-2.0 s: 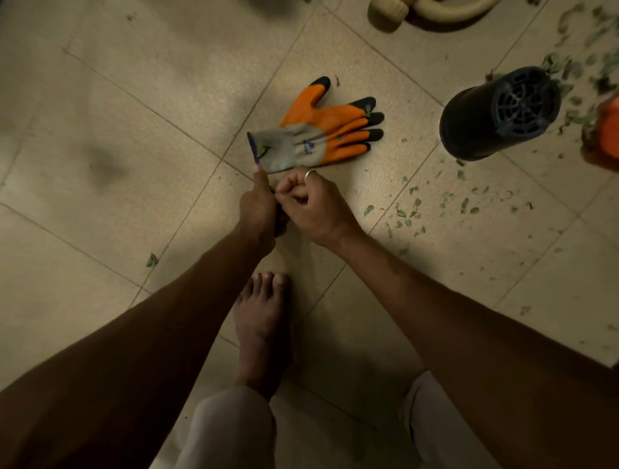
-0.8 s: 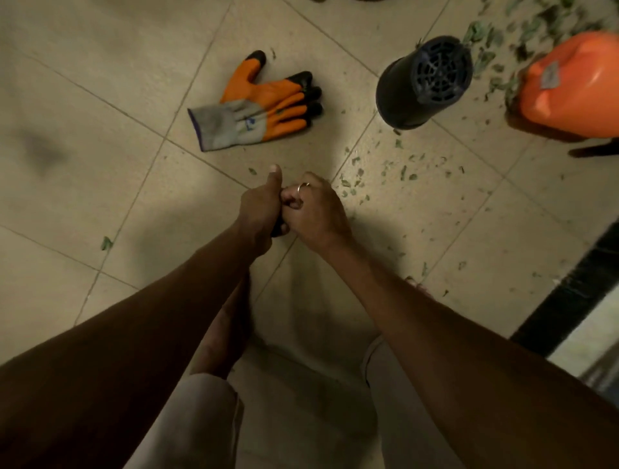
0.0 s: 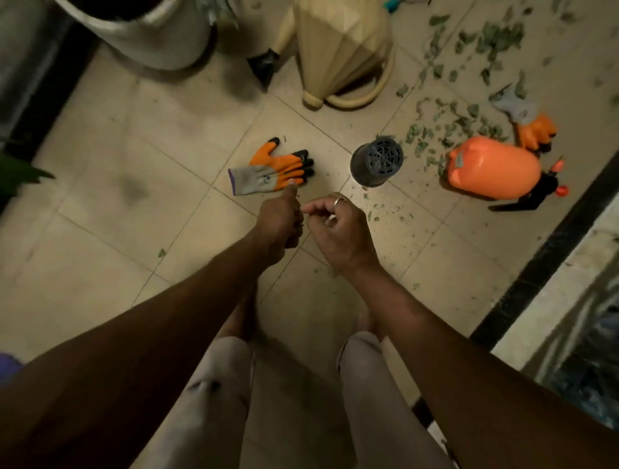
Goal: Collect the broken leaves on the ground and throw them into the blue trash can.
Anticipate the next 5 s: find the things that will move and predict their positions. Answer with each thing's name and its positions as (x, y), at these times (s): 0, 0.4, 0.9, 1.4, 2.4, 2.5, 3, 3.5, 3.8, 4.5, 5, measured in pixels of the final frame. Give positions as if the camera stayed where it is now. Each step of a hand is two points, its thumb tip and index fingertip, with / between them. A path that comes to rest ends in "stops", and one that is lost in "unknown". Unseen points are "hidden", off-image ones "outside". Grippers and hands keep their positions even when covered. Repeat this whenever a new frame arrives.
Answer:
left hand: (292, 183)/(296, 209) (123, 214)/(183, 256) outside outside outside outside outside outside (304, 177)/(331, 189) (487, 133)/(485, 150) (431, 171)/(433, 175)
right hand: (314, 217)/(304, 208) (124, 289)/(81, 290) outside outside outside outside outside outside (391, 155)/(379, 131) (525, 105)/(505, 124) (429, 159)/(426, 151)

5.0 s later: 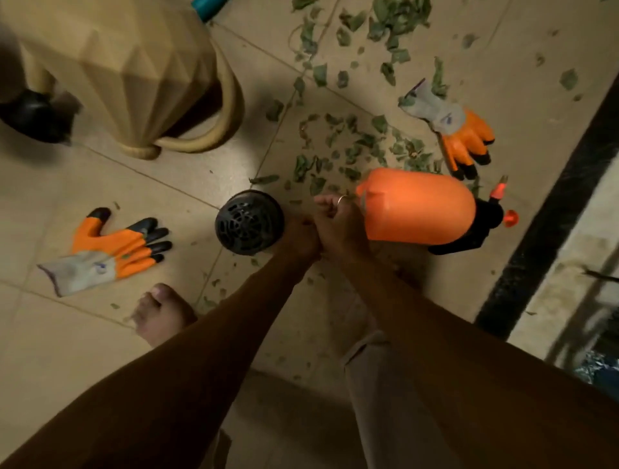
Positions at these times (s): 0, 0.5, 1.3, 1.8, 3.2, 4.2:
bunch of broken green leaves: (343, 145) (343, 145) (343, 145) (343, 145) (252, 161) (264, 133)
left hand: (323, 229)/(331, 230) (273, 216)/(260, 206) (256, 186)/(286, 204) (258, 173)/(286, 204) (222, 115)/(243, 135) (245, 104)/(269, 114)
right hand: (317, 211)/(312, 200) (309, 197)/(315, 182) (277, 215)/(286, 209) (302, 172)/(297, 170) (283, 168)/(270, 155) (265, 114)/(266, 116)

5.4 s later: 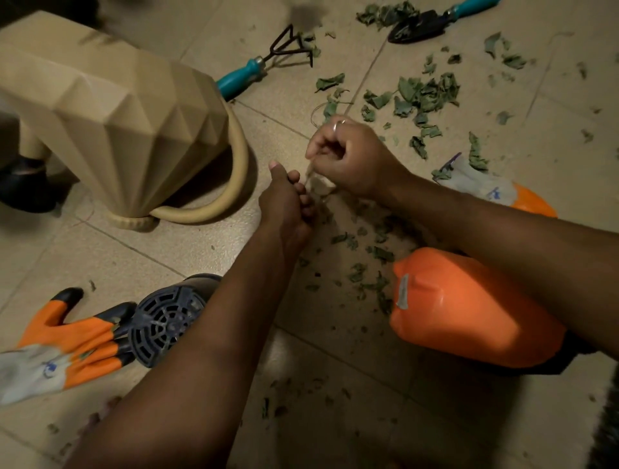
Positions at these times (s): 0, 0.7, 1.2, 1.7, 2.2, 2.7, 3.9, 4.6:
bunch of broken green leaves: (299, 199) (300, 182) (300, 196) (292, 193) (298, 185) (291, 195) (324, 190) (333, 193)
left hand: (274, 163)/(302, 178) (270, 156)/(301, 170) (275, 154)/(301, 174) (265, 152)/(288, 171) (266, 145)/(323, 148) (268, 147)/(290, 171) (307, 143)/(337, 168) (317, 145)/(338, 170)
right hand: (315, 158)/(309, 155) (310, 173)/(308, 161) (302, 148)/(302, 140) (328, 143)/(322, 147) (287, 169)/(288, 158) (321, 100)/(312, 82) (337, 151)/(346, 146) (363, 146)/(367, 120)

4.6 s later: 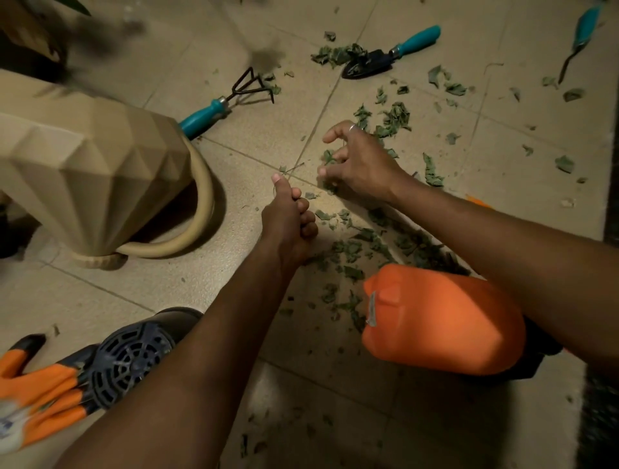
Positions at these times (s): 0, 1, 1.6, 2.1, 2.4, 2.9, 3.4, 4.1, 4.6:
bunch of broken green leaves: (299, 218) (310, 217) (306, 215) (314, 208) (311, 218) (295, 215) (296, 213) (316, 211) (313, 204)
left hand: (279, 174)/(300, 196) (292, 171)/(318, 189) (287, 173)/(311, 189) (290, 167)/(326, 180) (292, 170)/(320, 185) (287, 174)/(303, 183) (266, 176)/(296, 193) (302, 170)/(330, 192) (293, 159)/(319, 192)
right hand: (323, 172)/(325, 148) (332, 156)/(326, 144) (336, 166)/(336, 160) (315, 210)/(312, 203) (327, 198)/(315, 197) (325, 223)/(317, 189) (318, 208)/(316, 195) (341, 179)/(327, 181) (385, 141)/(386, 122)

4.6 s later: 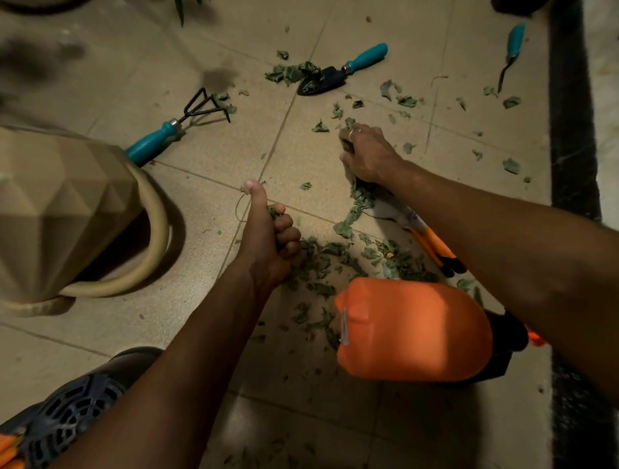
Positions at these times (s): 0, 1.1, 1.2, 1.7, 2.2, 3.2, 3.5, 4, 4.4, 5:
bunch of broken green leaves: (276, 224) (301, 222) (300, 224) (311, 225) (323, 238) (300, 235) (314, 234) (277, 229) (258, 234) (267, 235)
left hand: (251, 180)/(280, 211) (275, 187)/(311, 200) (281, 190)/(307, 209) (292, 183)/(308, 211) (303, 187)/(348, 202) (284, 192)/(302, 212) (291, 183)/(341, 200) (255, 183)/(278, 211) (235, 191)/(255, 217) (247, 186)/(264, 213)
right hand: (345, 154)/(345, 136) (307, 207)/(305, 210) (331, 194)/(325, 186) (354, 203)/(345, 200) (316, 221)/(315, 220) (328, 219)/(327, 208) (309, 217)/(307, 212) (308, 202)/(298, 174) (311, 222)/(300, 224) (318, 250)/(310, 248)

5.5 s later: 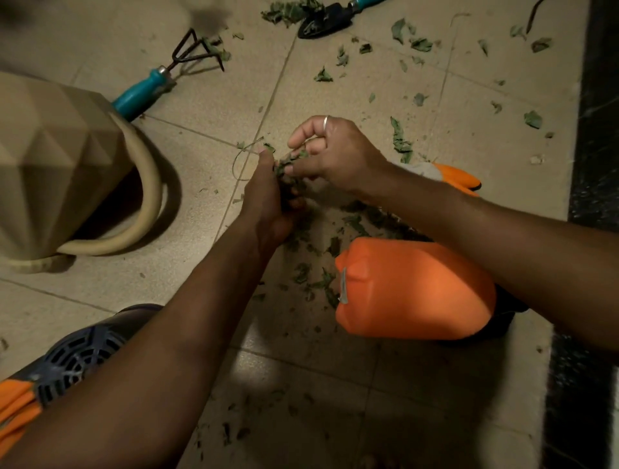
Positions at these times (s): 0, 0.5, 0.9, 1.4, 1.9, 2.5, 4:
orange spray bottle: (418, 290) (418, 290) (418, 290) (418, 290) (411, 294) (433, 351) (433, 351)
bunch of broken green leaves: (287, 178) (297, 192) (287, 204) (237, 202) (247, 204) (309, 198) (317, 194)
left hand: (265, 146)/(307, 162) (265, 141)/(321, 158) (258, 136)/(306, 163) (186, 136)/(211, 169) (206, 144)/(229, 174) (287, 139)/(347, 161) (304, 135)/(318, 171)
right hand: (290, 173)/(293, 152) (285, 182)/(280, 182) (287, 185)/(286, 172) (267, 257)/(270, 213) (292, 211)/(279, 211) (304, 181)/(290, 179) (357, 229)/(381, 183)

